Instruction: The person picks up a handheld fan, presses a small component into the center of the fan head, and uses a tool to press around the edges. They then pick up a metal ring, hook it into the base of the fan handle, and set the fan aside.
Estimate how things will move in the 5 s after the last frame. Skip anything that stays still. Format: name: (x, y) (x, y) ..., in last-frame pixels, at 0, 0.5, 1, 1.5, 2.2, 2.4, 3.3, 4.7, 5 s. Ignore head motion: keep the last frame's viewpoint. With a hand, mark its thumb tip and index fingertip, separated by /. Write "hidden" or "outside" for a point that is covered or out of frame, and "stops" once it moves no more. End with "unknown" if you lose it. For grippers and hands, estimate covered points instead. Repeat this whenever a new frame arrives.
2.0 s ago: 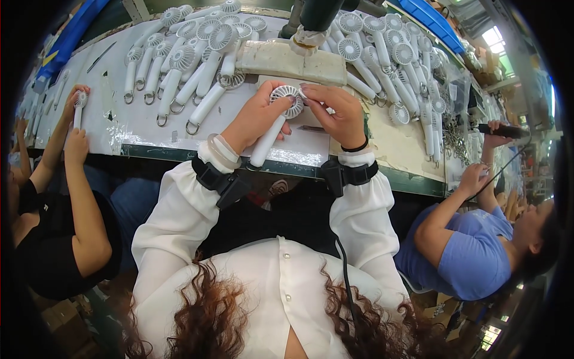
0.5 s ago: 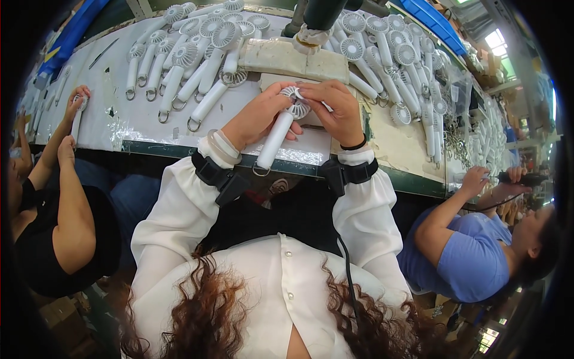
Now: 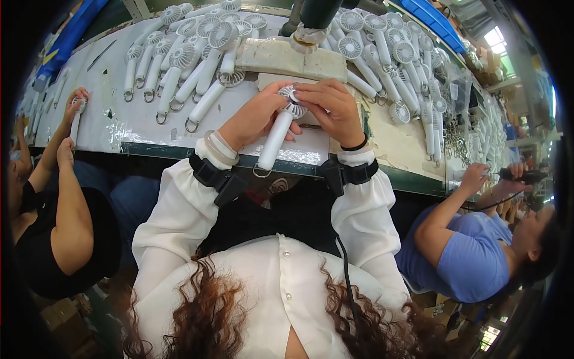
right hand: (305, 103)/(298, 94) (308, 103)/(301, 95) (310, 105)/(300, 96) (311, 108)/(301, 98) (312, 112)/(302, 103) stops

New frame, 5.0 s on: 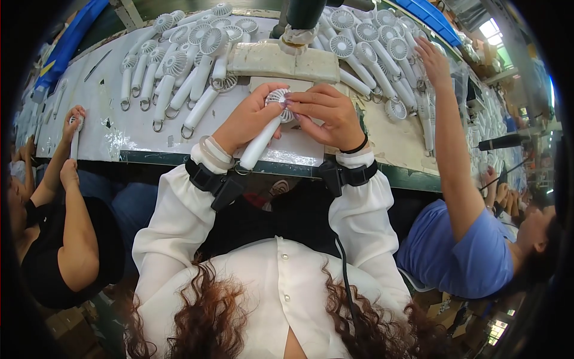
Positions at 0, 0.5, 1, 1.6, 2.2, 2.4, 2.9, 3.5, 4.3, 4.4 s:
white handheld fan: (265, 133) (266, 131) (269, 128) (283, 106) (274, 89) (274, 85) (271, 82) (276, 83) (279, 101) (280, 102)
metal hand press lever: hidden hidden hidden outside outside outside outside (360, 51) outside outside
left hand: (280, 106)/(287, 92) (282, 107)/(288, 89) (281, 105)/(286, 87) (283, 112)/(287, 89) (274, 105)/(272, 77) (272, 98)/(270, 73) (275, 97)/(273, 73) (275, 98)/(272, 74) (273, 130)/(271, 94) (274, 132)/(272, 96)
right hand: (304, 116)/(291, 106) (307, 115)/(293, 102) (306, 114)/(294, 97) (312, 99)/(301, 79) (302, 85)/(297, 62) (340, 54)/(342, 34) unknown

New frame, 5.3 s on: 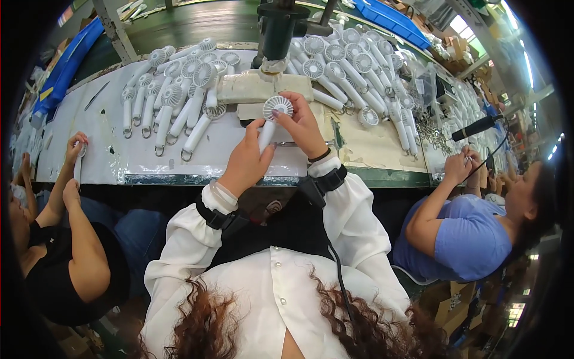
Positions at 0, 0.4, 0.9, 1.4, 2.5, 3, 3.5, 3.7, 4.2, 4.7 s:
white handheld fan: (268, 131) (270, 131) (256, 135) (256, 141) (259, 123) (258, 133) (245, 140) (246, 137) (260, 130) (263, 130)
slim metal hand tool: hidden hidden (303, 142) (312, 128) (296, 143) (311, 129) (308, 128) stops
left hand: (273, 146)/(262, 121) (275, 145)/(264, 124) (254, 132)/(263, 133) (248, 133)/(267, 135) (265, 136)/(266, 119) (266, 151)/(262, 133) (261, 151)/(262, 138) (265, 149)/(261, 142) (278, 148)/(263, 134) (279, 149)/(263, 136)
right hand: (275, 114)/(279, 96) (280, 114)/(282, 94) (312, 140)/(312, 130) (307, 139)/(310, 132) (287, 150)/(290, 143) (310, 130)/(301, 128) (307, 131)/(299, 129) stops

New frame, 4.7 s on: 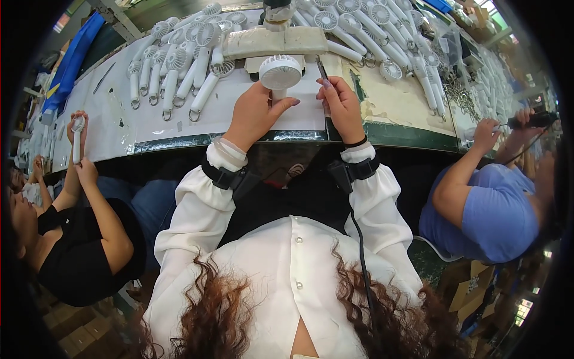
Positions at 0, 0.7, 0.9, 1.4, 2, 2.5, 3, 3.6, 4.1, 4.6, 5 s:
white handheld fan: (279, 84) (248, 93) (242, 91) (198, 96) (184, 108) (217, 98) (249, 97) (272, 128) (289, 121) (261, 127) (250, 132)
slim metal hand tool: (324, 76) (320, 77) (302, 74) (231, 90) (215, 103) (248, 96) (291, 74) (293, 80) (306, 75) (292, 81) (293, 100)
left hand: (297, 103)/(279, 91) (266, 103)/(271, 97) (252, 93)/(270, 83) (206, 98)/(225, 81) (189, 109)/(209, 92) (228, 104)/(246, 89) (268, 111)/(275, 90) (284, 130)/(292, 113) (275, 120)/(270, 82) (269, 129)/(261, 95) (253, 129)/(255, 103)
right hand: (325, 84)/(317, 83) (318, 89)/(316, 81) (308, 86)/(307, 68) (292, 103)/(293, 76) (269, 190)/(253, 154) (298, 137)/(291, 116) (297, 91)/(293, 72) (299, 87)/(282, 87) (305, 81)/(292, 77) (296, 94)/(292, 85) (307, 110)/(298, 95)

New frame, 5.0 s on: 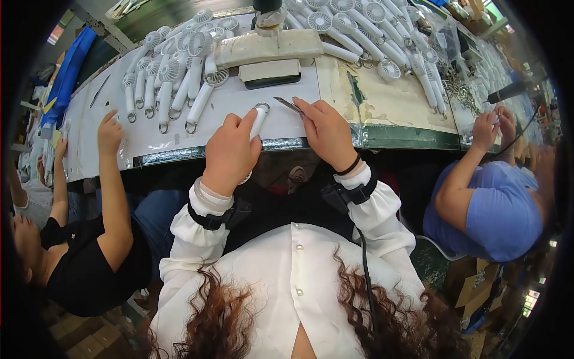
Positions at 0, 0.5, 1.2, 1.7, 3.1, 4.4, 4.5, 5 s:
white handheld fan: (251, 142) (244, 156) (243, 158) (244, 158) hidden (256, 163) (256, 167) (236, 106)
slim metal hand tool: (293, 107) (277, 127) (276, 131) (277, 131) (276, 131) (300, 115) (299, 111) (306, 99)
left hand: (254, 139)/(254, 112) (250, 156)/(247, 129) stops
right hand: (308, 117)/(298, 102) (298, 140)/(283, 123) (300, 145)/(281, 129) (300, 145)/(281, 129) (300, 145)/(282, 128) (296, 128)/(291, 111) (290, 126)/(284, 113) (290, 109)/(281, 105)

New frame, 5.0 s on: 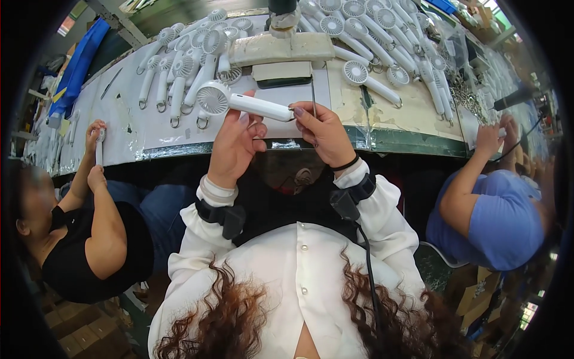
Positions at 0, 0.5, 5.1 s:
white handheld fan: (246, 104) (265, 102) (255, 83)
slim metal hand tool: (314, 101) (318, 92) (336, 90)
left hand: (238, 114)/(254, 98) (281, 113)/(273, 106) (259, 114)/(252, 93)
right hand: (299, 110)/(289, 105) (306, 96)/(300, 83) (318, 101)/(311, 89)

